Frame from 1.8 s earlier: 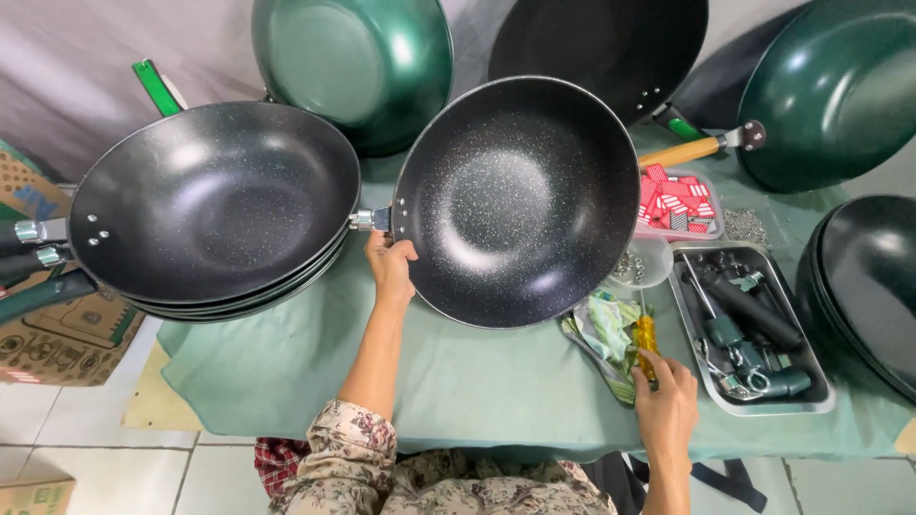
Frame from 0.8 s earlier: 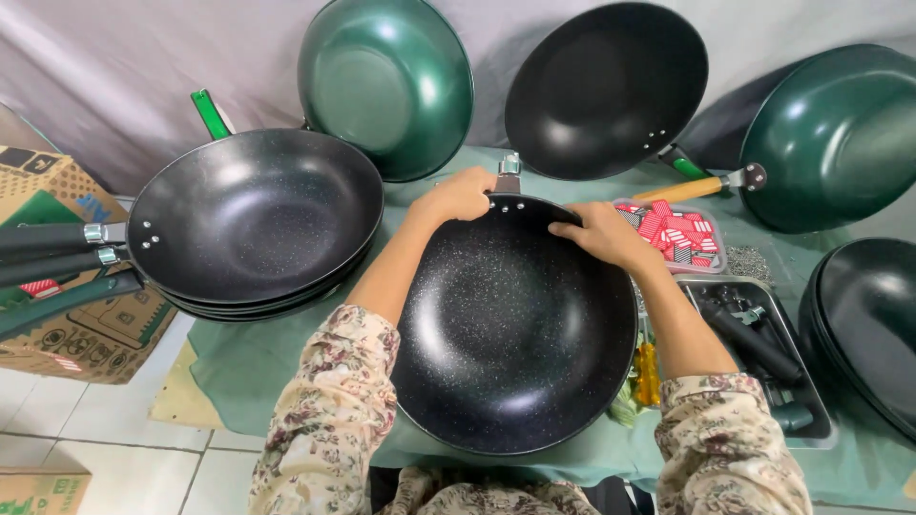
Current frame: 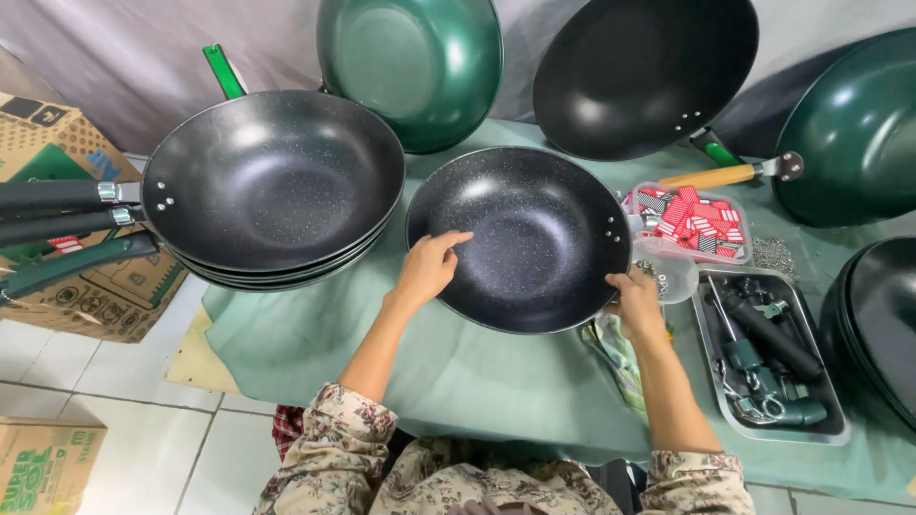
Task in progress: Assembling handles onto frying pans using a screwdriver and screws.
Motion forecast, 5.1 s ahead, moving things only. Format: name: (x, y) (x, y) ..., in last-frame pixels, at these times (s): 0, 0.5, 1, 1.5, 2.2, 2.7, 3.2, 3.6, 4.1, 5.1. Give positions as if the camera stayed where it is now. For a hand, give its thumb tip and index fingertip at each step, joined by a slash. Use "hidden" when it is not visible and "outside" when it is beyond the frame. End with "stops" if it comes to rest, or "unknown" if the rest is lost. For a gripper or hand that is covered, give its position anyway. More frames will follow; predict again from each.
black speckled frying pan: (518, 240) (503, 241) (509, 246) (509, 246) (509, 246) (506, 248) (507, 235) stops
black tubular pan handle: (774, 339) (774, 339) (774, 339) (746, 324) (684, 309) (667, 316) (738, 305) (755, 246) (749, 229) (707, 189)
left hand: (450, 256)/(471, 236) (442, 243)/(459, 223) (626, 304)/(655, 297) (707, 329)/(725, 309) (639, 321)/(650, 290) (576, 333)/(575, 294) (581, 297)/(587, 268) (575, 295)/(586, 258) (572, 297)/(582, 259) (577, 282)/(585, 226)
right hand: (609, 274)/(608, 269) (565, 310)/(566, 297) (718, 329)/(718, 311) (755, 349)/(756, 317) (701, 322)/(753, 289) (696, 321)/(698, 302) (789, 324)/(794, 299) (813, 260)/(842, 223) (796, 239)/(843, 194) (642, 222)/(647, 189)

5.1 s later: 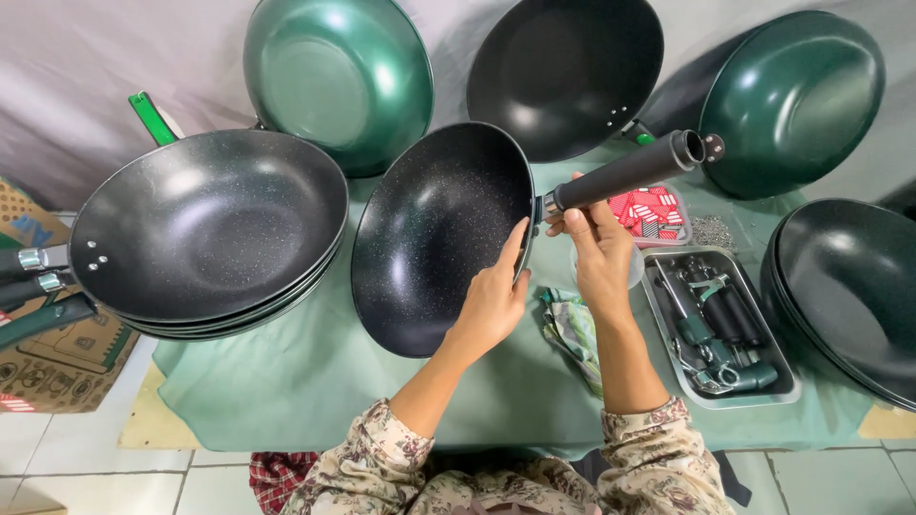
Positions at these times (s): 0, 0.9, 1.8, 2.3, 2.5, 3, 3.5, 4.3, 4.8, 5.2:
black tubular pan handle: (625, 172) (632, 181) (626, 180) (623, 181) (619, 185) (629, 201) (631, 206) (626, 209) (629, 219) (628, 218)
green end cap with ring bolt: (694, 330) (694, 330) (694, 330) (708, 314) (665, 300) outside (890, 176) (728, 181) (732, 203) (730, 197)
left hand: (525, 276)/(524, 221) (577, 223)/(576, 189) (568, 224)/(573, 193) (563, 225)/(570, 192) (565, 224)/(563, 189) (567, 240)/(576, 205) (570, 243)/(580, 206) (570, 243)/(577, 206) (572, 247)/(580, 212) (575, 250)/(583, 214)
right hand: (575, 210)/(575, 179) (596, 235)/(592, 205) (736, 358)/(740, 331) (694, 325)/(746, 302) (649, 312)/(709, 281) outside outside (734, 179)/(806, 103) (792, 159)/(800, 125) (788, 143)/(782, 111)

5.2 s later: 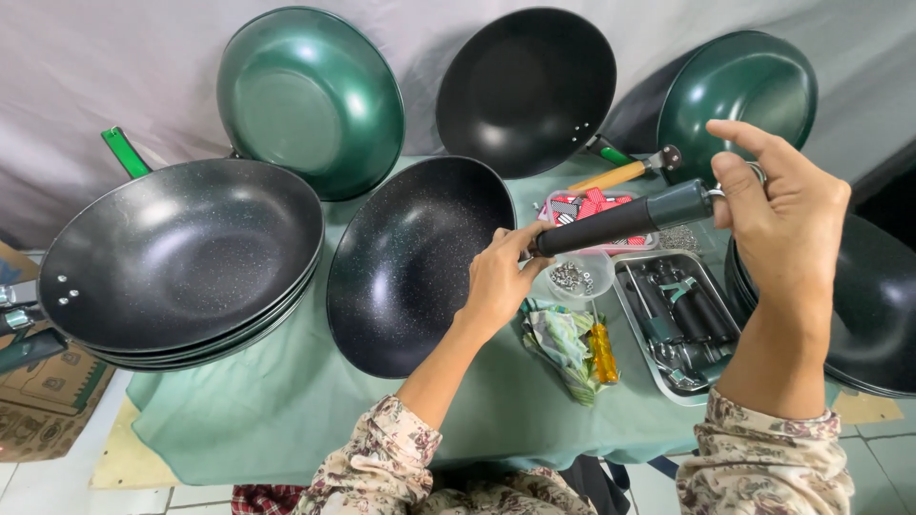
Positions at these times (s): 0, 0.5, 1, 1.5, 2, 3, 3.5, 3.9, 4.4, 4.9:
black speckled frying pan: (419, 266) (420, 265) (414, 264) (411, 261) (405, 260) (395, 259) stops
black tubular pan handle: (594, 229) (592, 230) (582, 218) (568, 202) (560, 193) (559, 202) (557, 206) (563, 210) (563, 212) (573, 211)
green end cap with ring bolt: (678, 205) (673, 208) (661, 193) (643, 170) (637, 156) (637, 167) (633, 177) (634, 183) stops
left hand: (547, 262)/(552, 228) (560, 258)/(550, 229) (552, 251)/(542, 225) (539, 235)/(534, 212) (535, 228)/(523, 204) (529, 236)/(521, 209) (529, 237)/(521, 209) (531, 244)/(527, 213) (533, 244)/(528, 215) (610, 235)/(594, 181)
right hand: (723, 154)/(715, 126) (702, 173)/(675, 155) (687, 197)/(702, 118) (659, 198)/(657, 124) (651, 179)/(680, 84) (672, 119)/(662, 112) (669, 191)/(659, 126) (673, 175)/(658, 132) (665, 166)/(650, 155) (665, 168)/(648, 162)

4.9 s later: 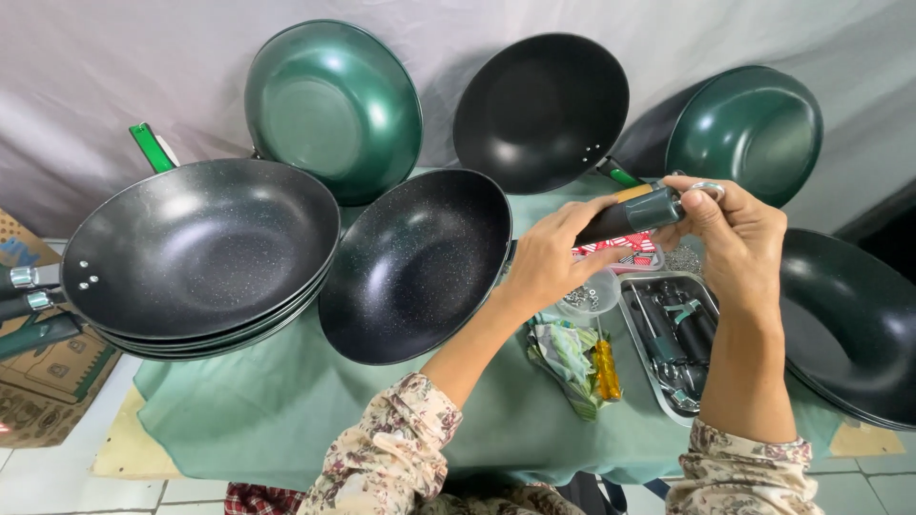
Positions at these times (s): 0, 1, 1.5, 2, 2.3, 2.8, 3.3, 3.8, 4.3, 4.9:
black speckled frying pan: (415, 266) (415, 263) (414, 264) (413, 265) (414, 265) (418, 267) (427, 272) (435, 279) (443, 272) (440, 258)
black tubular pan handle: (591, 227) (589, 232) (588, 233) (585, 236) (588, 236) (593, 248) (608, 277) (610, 323) (600, 355) (592, 329)
green end cap with ring bolt: (653, 210) (647, 216) (645, 217) (644, 222) (647, 223) (657, 236) (675, 276) (677, 341) (660, 383) (651, 356)
left hand: (627, 252)/(613, 200) (636, 243)/(629, 200) (636, 244)/(634, 195) (633, 250)/(624, 204) (636, 250)/(627, 203) (645, 266)/(638, 218) (662, 296)/(659, 257) (659, 350)/(661, 318) (642, 388)/(649, 358) (634, 359)/(642, 333)
right hand: (684, 190)/(667, 184) (687, 217)/(690, 186) (692, 238)/(684, 183) (677, 187)/(699, 237) (678, 208)/(673, 168) (686, 235)/(713, 234) (706, 254)/(735, 301) (705, 348)/(696, 333) (682, 388)/(701, 412) (675, 355)/(676, 379)

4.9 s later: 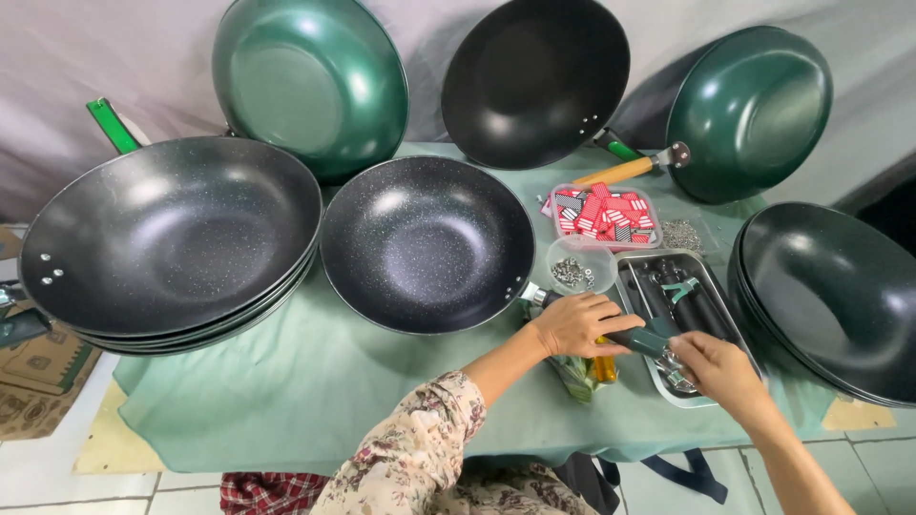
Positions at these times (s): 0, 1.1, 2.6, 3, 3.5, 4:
black tubular pan handle: (588, 318) (589, 299) stops
green end cap with ring bolt: (648, 343) (645, 321) stops
left hand: (632, 348)/(640, 322) (638, 337)/(630, 306) (635, 317)/(636, 317) (635, 318)/(639, 319) (636, 313)/(639, 317) (631, 308)/(640, 315)
right hand: (673, 342)/(674, 366) (672, 323)/(667, 330) (668, 318)/(663, 340) (666, 340)/(664, 334) (669, 318)/(672, 317) (666, 330)/(665, 335)

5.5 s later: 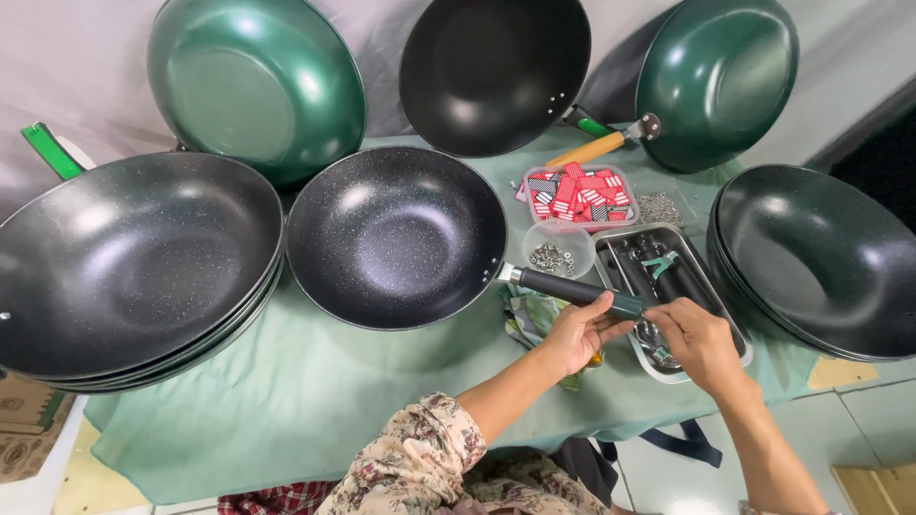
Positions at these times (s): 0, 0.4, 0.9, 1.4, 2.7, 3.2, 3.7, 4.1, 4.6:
left hand: (611, 294)/(621, 298) (610, 292)/(619, 296) (610, 293)/(615, 303) (611, 290)/(615, 299) (613, 291)/(618, 298) (609, 289)/(614, 300) (591, 275)/(601, 278) (554, 197)/(563, 191) (546, 186)/(556, 177)
right hand: (649, 311)/(650, 318) (650, 302)/(652, 299) (649, 310)/(648, 317) (640, 332)/(647, 304) (646, 295)/(647, 321) (645, 299)/(646, 323) (616, 244)/(619, 247) (575, 193)/(578, 177) (564, 177)/(571, 163)

